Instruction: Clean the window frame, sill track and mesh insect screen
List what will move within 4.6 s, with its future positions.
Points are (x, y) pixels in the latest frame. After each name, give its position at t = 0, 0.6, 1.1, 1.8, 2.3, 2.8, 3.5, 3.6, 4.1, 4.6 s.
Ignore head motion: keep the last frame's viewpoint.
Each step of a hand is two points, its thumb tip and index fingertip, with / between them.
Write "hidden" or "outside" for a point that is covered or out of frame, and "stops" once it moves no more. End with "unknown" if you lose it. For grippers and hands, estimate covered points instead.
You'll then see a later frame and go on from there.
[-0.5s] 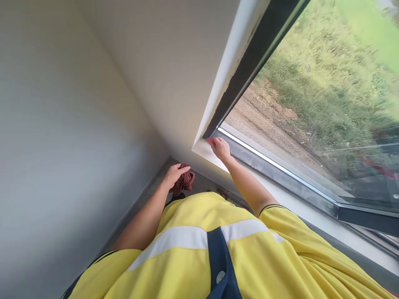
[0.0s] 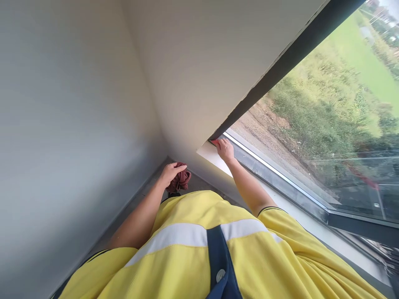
left hand: (187, 167)/(186, 167) (190, 165)/(189, 165) (192, 166)/(190, 166) (192, 166)/(191, 167) (193, 166)/(192, 166) stops

